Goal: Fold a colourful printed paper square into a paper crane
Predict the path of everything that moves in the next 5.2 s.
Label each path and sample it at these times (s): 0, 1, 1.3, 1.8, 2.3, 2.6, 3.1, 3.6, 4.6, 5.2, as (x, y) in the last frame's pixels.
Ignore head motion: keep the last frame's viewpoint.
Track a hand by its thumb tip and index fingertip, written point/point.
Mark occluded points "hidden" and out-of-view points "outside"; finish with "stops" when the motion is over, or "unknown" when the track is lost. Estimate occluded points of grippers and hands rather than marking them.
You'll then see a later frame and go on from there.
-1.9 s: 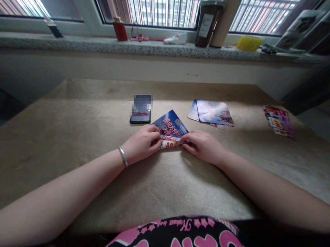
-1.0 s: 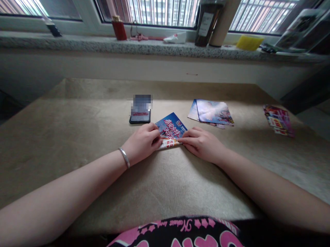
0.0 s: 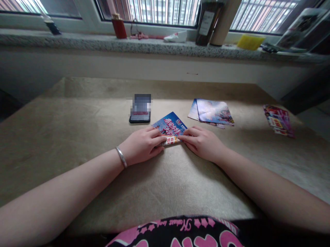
left hand: (163, 147)/(167, 141) (163, 146)/(166, 140) (163, 145)/(167, 140) (165, 147)/(170, 138) (165, 145)/(170, 138) (165, 145)/(169, 138) (170, 152)/(173, 139) (170, 152)/(175, 140) stops
right hand: (184, 142)/(178, 139) (184, 141)/(175, 139) (184, 141)/(176, 139) (184, 141)/(174, 138) (185, 139)/(181, 139) (185, 139)/(181, 140) (185, 140)/(181, 141) (191, 138)/(188, 140) (189, 142)/(182, 144) (193, 140)/(189, 144)

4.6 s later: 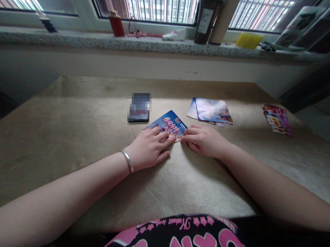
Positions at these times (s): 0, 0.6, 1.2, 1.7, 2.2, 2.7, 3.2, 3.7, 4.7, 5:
right hand: (188, 141)/(181, 143) (193, 139)/(189, 143) (198, 138)/(193, 142) (201, 138)/(196, 142) (204, 138)/(199, 141) (193, 136)/(193, 132) (191, 137)/(188, 136) (187, 140)/(181, 143) (189, 143)/(176, 144) (188, 144)/(176, 144)

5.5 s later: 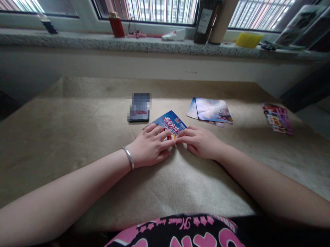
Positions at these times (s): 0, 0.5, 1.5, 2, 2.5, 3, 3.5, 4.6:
left hand: (171, 152)/(179, 140) (167, 149)/(172, 144) (161, 147)/(164, 147) (158, 149)/(160, 151) (160, 149)/(161, 146) (164, 142)/(162, 145) (170, 141)/(166, 144) (162, 138)/(161, 140)
right hand: (188, 143)/(176, 144) (189, 144)/(176, 144) (192, 144)/(179, 145) (193, 144)/(179, 145) (190, 144)/(179, 145) (182, 142)/(180, 142) (185, 140)/(184, 142) (200, 130)/(199, 131)

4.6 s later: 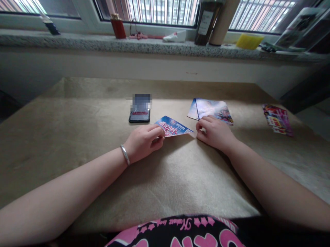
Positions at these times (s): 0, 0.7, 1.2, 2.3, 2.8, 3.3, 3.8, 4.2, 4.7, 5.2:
blue and red printed folding paper: (171, 128) (175, 129) (173, 131) (177, 129) (175, 135) (174, 134) (173, 133) (175, 132) (177, 133) (181, 134)
left hand: (162, 138)/(160, 140) (168, 140)/(168, 142) (170, 145)/(168, 145) (166, 149)/(174, 143) (163, 141)/(165, 138) (167, 147)/(168, 130) (161, 142)/(170, 134) (164, 147)/(169, 133) (162, 139)/(169, 137) (165, 143)/(167, 143)
right hand: (200, 131)/(199, 132) (182, 142)/(182, 143) (176, 147)/(178, 148) (182, 144)/(180, 144) (187, 142)/(183, 142) (182, 148)/(174, 143) (186, 146)/(180, 141) (188, 143)/(183, 144) (186, 146)/(186, 145) (189, 138)/(190, 142)

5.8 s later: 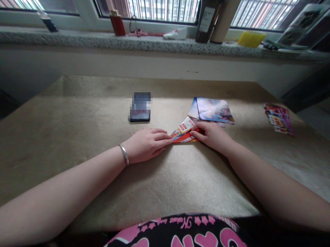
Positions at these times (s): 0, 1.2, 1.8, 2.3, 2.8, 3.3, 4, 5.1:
left hand: (166, 147)/(175, 142) (166, 147)/(175, 140) (166, 146)/(177, 142) (166, 146)/(176, 141) (166, 146)/(175, 142) (167, 147)/(174, 142) (162, 147)/(167, 149) (167, 146)/(170, 145)
right hand: (192, 133)/(192, 135) (187, 133)/(187, 132) (179, 137)/(184, 137) (177, 137)/(183, 136) (177, 137)/(183, 136) (177, 143)/(173, 143) stops

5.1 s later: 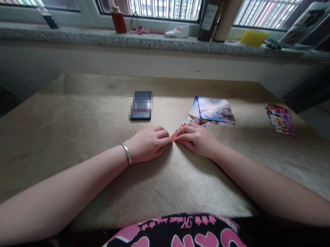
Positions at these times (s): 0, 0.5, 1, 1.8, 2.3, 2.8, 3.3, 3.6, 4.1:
right hand: (179, 141)/(174, 143) (180, 141)/(175, 143) (180, 142)/(175, 143) (178, 147)/(170, 146) (183, 145)/(173, 144) (185, 144)/(176, 145) (184, 143)/(175, 143) (186, 143)/(177, 143) (188, 142)/(179, 143)

